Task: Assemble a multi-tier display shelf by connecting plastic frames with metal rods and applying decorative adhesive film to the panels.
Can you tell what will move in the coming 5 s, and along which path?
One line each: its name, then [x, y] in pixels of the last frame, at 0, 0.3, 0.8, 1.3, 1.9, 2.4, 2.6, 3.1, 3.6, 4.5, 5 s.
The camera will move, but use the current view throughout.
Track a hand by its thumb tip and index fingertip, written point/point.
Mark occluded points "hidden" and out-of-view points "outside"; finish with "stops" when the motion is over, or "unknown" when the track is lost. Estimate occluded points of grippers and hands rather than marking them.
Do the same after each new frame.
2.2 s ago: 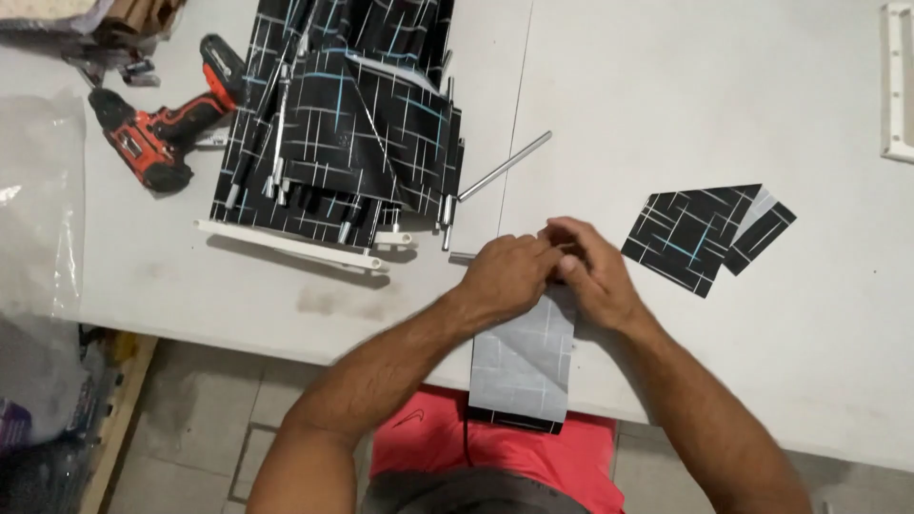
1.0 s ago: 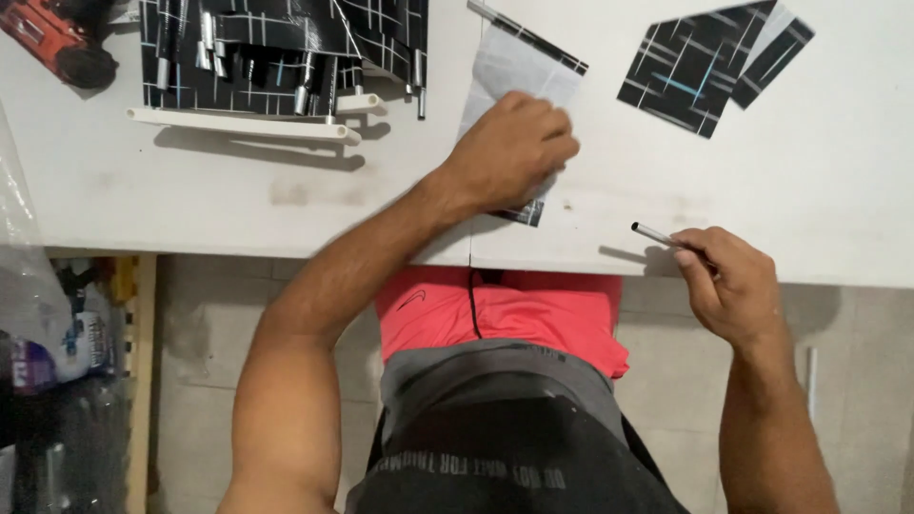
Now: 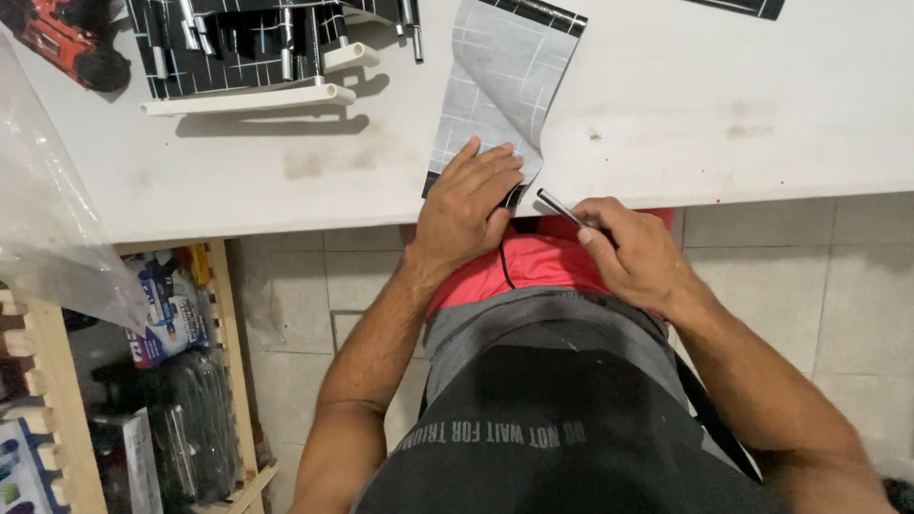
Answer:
short metal rod: [583, 224] [556, 226] [551, 225] [550, 227] [550, 228] [553, 227] stops
right hand: [585, 233]/[576, 215] [558, 230]/[545, 218] [553, 225]/[541, 217] [549, 228]/[536, 216] [549, 228]/[537, 215] [553, 223]/[540, 213] stops

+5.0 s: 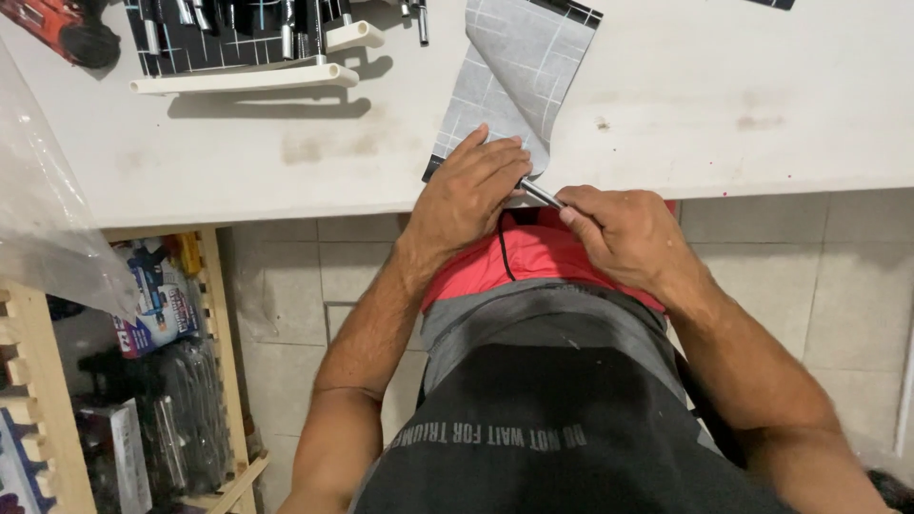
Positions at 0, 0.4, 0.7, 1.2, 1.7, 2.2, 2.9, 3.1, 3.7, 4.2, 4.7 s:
black patterned fabric strip with grey back: [513, 83] [511, 83] [506, 82] [510, 81] [513, 82] [513, 86] [528, 87] [536, 72] outside outside outside
short metal rod: [571, 6] [571, 6] [571, 6] [571, 6] [571, 6] [571, 6] outside outside hidden hidden hidden
short metal rod: [564, 208] [569, 201] [572, 191] [573, 185] [571, 181] [581, 187] [515, 169] [514, 133] hidden hidden hidden
left hand: [531, 193]/[532, 165] [535, 192]/[532, 164] [540, 191]/[528, 165] [545, 188]/[529, 169] [546, 191]/[523, 174] [555, 196]/[537, 175] [557, 171]/[555, 169] [576, 147]/[567, 137] outside outside outside
right hand: [565, 208]/[552, 201] [569, 205]/[562, 196] [583, 192]/[575, 191] [595, 182]/[582, 186] [602, 182]/[579, 176] [595, 196]/[601, 184] [583, 181]/[586, 125] [598, 201]/[588, 76] outside outside outside

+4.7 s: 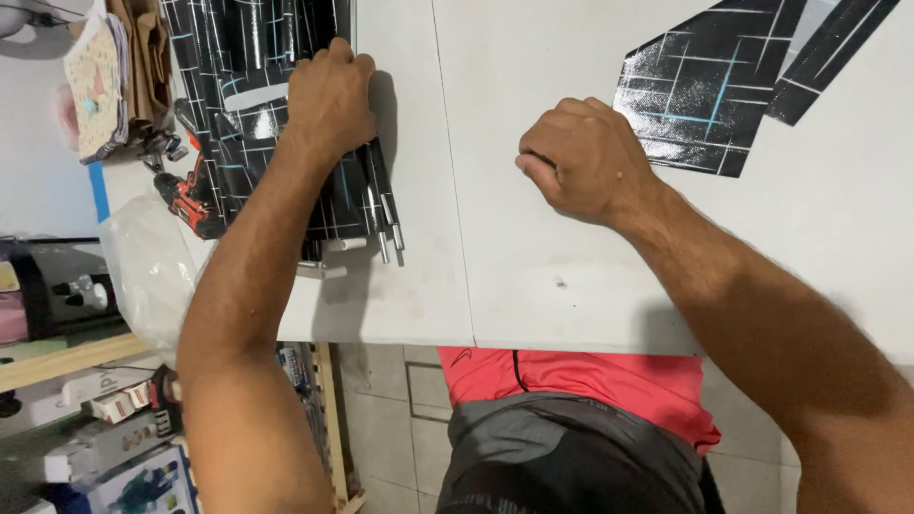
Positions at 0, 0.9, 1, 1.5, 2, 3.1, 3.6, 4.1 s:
short metal rod: hidden [376, 13] [417, 56] [395, 77] stops
bundle of patterned shelf panels with white frames: [278, 121] [278, 121] [278, 121] [278, 121] [269, 114] [256, 130] [266, 124] [236, 179]
left hand: [353, 111]/[356, 84] [371, 61]/[363, 13] [408, 51]/[392, 3] [389, 95]/[358, 39] [352, 102]/[341, 104] [284, 80]/[300, 47] [319, 88]/[324, 61] [384, 186]/[382, 150]
right hand: [527, 156]/[537, 166] [529, 156]/[542, 165] [528, 154]/[540, 163] [523, 188]/[506, 143] [530, 186]/[519, 145] [531, 182]/[521, 146] [527, 184]/[520, 149] [495, 200]/[478, 163]

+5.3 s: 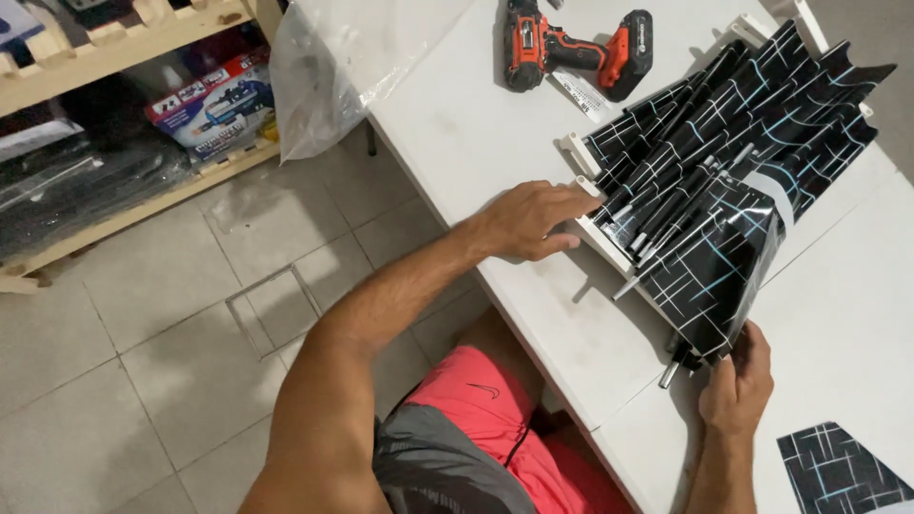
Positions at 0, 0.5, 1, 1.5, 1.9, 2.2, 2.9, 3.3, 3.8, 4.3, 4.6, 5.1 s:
black patterned fabric strip with grey back: [710, 271] [703, 288] [714, 292] [703, 280] [687, 239] [726, 281] [726, 281] [741, 280] [842, 293] [676, 172] stops
black patterned fabric strip with grey back: [840, 474] [840, 474] [840, 474] [840, 474] [840, 474] [840, 474] [840, 474] [840, 474] [840, 474] [840, 474] [840, 474] [819, 480]
short metal rod: hidden hidden hidden hidden hidden [769, 284] [769, 284] [781, 285] [816, 315] hidden hidden hidden
short metal rod: hidden hidden hidden hidden hidden [727, 350] [727, 350] [748, 355] outside hidden hidden hidden
short metal rod: [815, 291] [815, 291] [815, 291] [815, 291] [815, 291] [808, 311] [896, 433] [913, 446] outside outside outside outside
short metal rod: hidden [649, 93] [661, 93] [679, 80] [749, 227] [804, 375] outside [904, 466] outside outside outside outside
bundle of patterned shelf panels with white frames: [721, 186] [720, 188] [727, 195] [699, 197] [674, 136] stops
left hand: [574, 242]/[600, 201] [578, 210]/[604, 160] [631, 130]/[649, 126] [642, 96]/[659, 66] [658, 239]/[668, 222] [714, 366]/[721, 358] [817, 437]/[839, 426] [731, 349]/[746, 339] outside [753, 157]/[794, 161] [833, 476]/[857, 474] [832, 481]/[837, 482]
right hand: [725, 353]/[737, 316] [678, 348]/[735, 311] [690, 341]/[751, 316] [718, 335]/[748, 310] [766, 291]/[813, 273] [759, 328]/[786, 325] [877, 423]/[838, 421] [913, 431]/[877, 441] outside/[906, 462] outside/[901, 460] outside outside

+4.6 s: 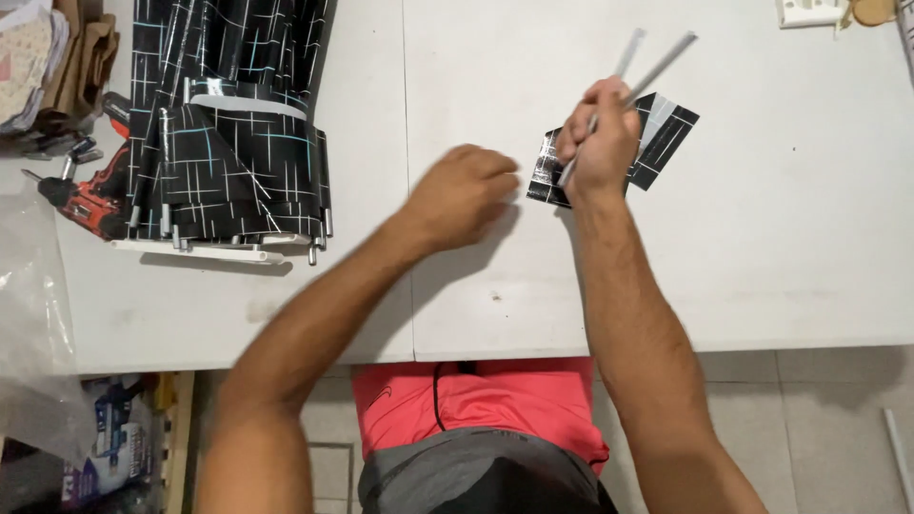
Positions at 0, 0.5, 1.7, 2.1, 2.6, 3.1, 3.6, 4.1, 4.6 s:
black patterned fabric strip with grey back: [646, 143] [580, 181] [461, 250] [448, 269] [448, 273] [447, 281] [440, 284] [452, 275] [462, 273]
short metal rod: [640, 86] [673, 85] [516, 146] [517, 185] [509, 190] [507, 190] [500, 192] [511, 199] [512, 210]
short metal rod: [600, 111] [623, 100] [442, 177] [427, 185] [410, 189] [404, 190] [407, 185] [427, 180] [423, 188]
left hand: [503, 207]/[513, 185] [544, 191]/[549, 186] [353, 155]/[369, 187] [362, 157]/[379, 192] [357, 158]/[380, 194] [361, 158]/[380, 198] [373, 161]/[381, 194] [403, 179]/[403, 189] [420, 196]/[411, 197]
right hand: [608, 84]/[586, 101] [643, 74]/[616, 94] [463, 163]/[450, 177] [446, 192]/[448, 186] [436, 194]/[438, 192] [430, 194]/[432, 196] [438, 186]/[437, 185] [459, 176]/[455, 177] [458, 182]/[455, 187]

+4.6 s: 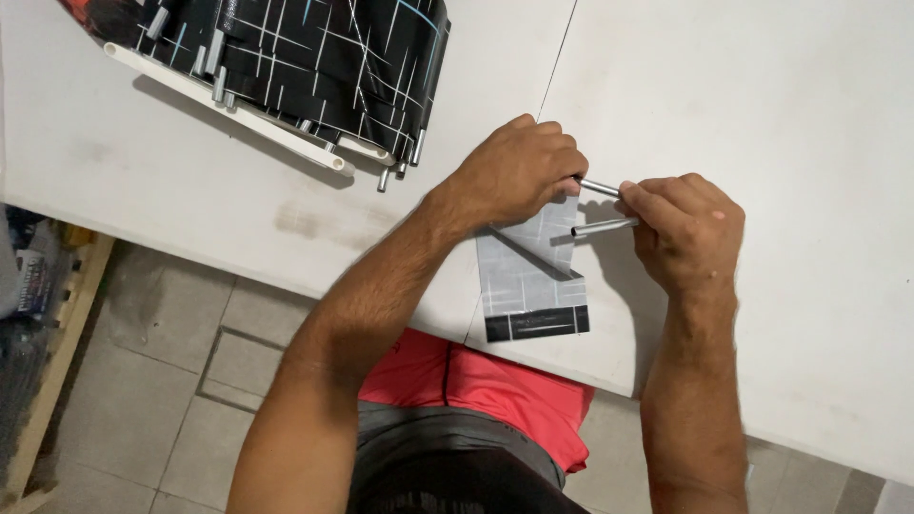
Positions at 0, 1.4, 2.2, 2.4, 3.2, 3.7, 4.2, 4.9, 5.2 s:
black patterned fabric strip with grey back: [530, 261] [510, 275] [545, 211] [555, 213] [573, 143] [568, 133] [562, 148] [552, 148] [549, 147]
short metal rod: [623, 224] [642, 166] [682, 158] [689, 158] [669, 184] [662, 203] [625, 190] [606, 196] [608, 197]
short metal rod: [607, 190] [529, 167] [576, 126] [590, 103] stops
left hand: [589, 192]/[566, 181] [598, 178]/[588, 192] [557, 104]/[566, 103] [578, 184]/[567, 173] [584, 214]/[592, 193] [604, 213]/[628, 170] [569, 176]/[588, 166] [547, 170]/[570, 162] [541, 166]/[568, 158]
right hand: [627, 190]/[623, 195] [611, 186]/[622, 192] [649, 175]/[663, 183] [654, 172]/[670, 176] [646, 201]/[646, 180] [606, 198]/[617, 216] [638, 193]/[626, 196] [612, 203]/[606, 200] [615, 203]/[607, 200]

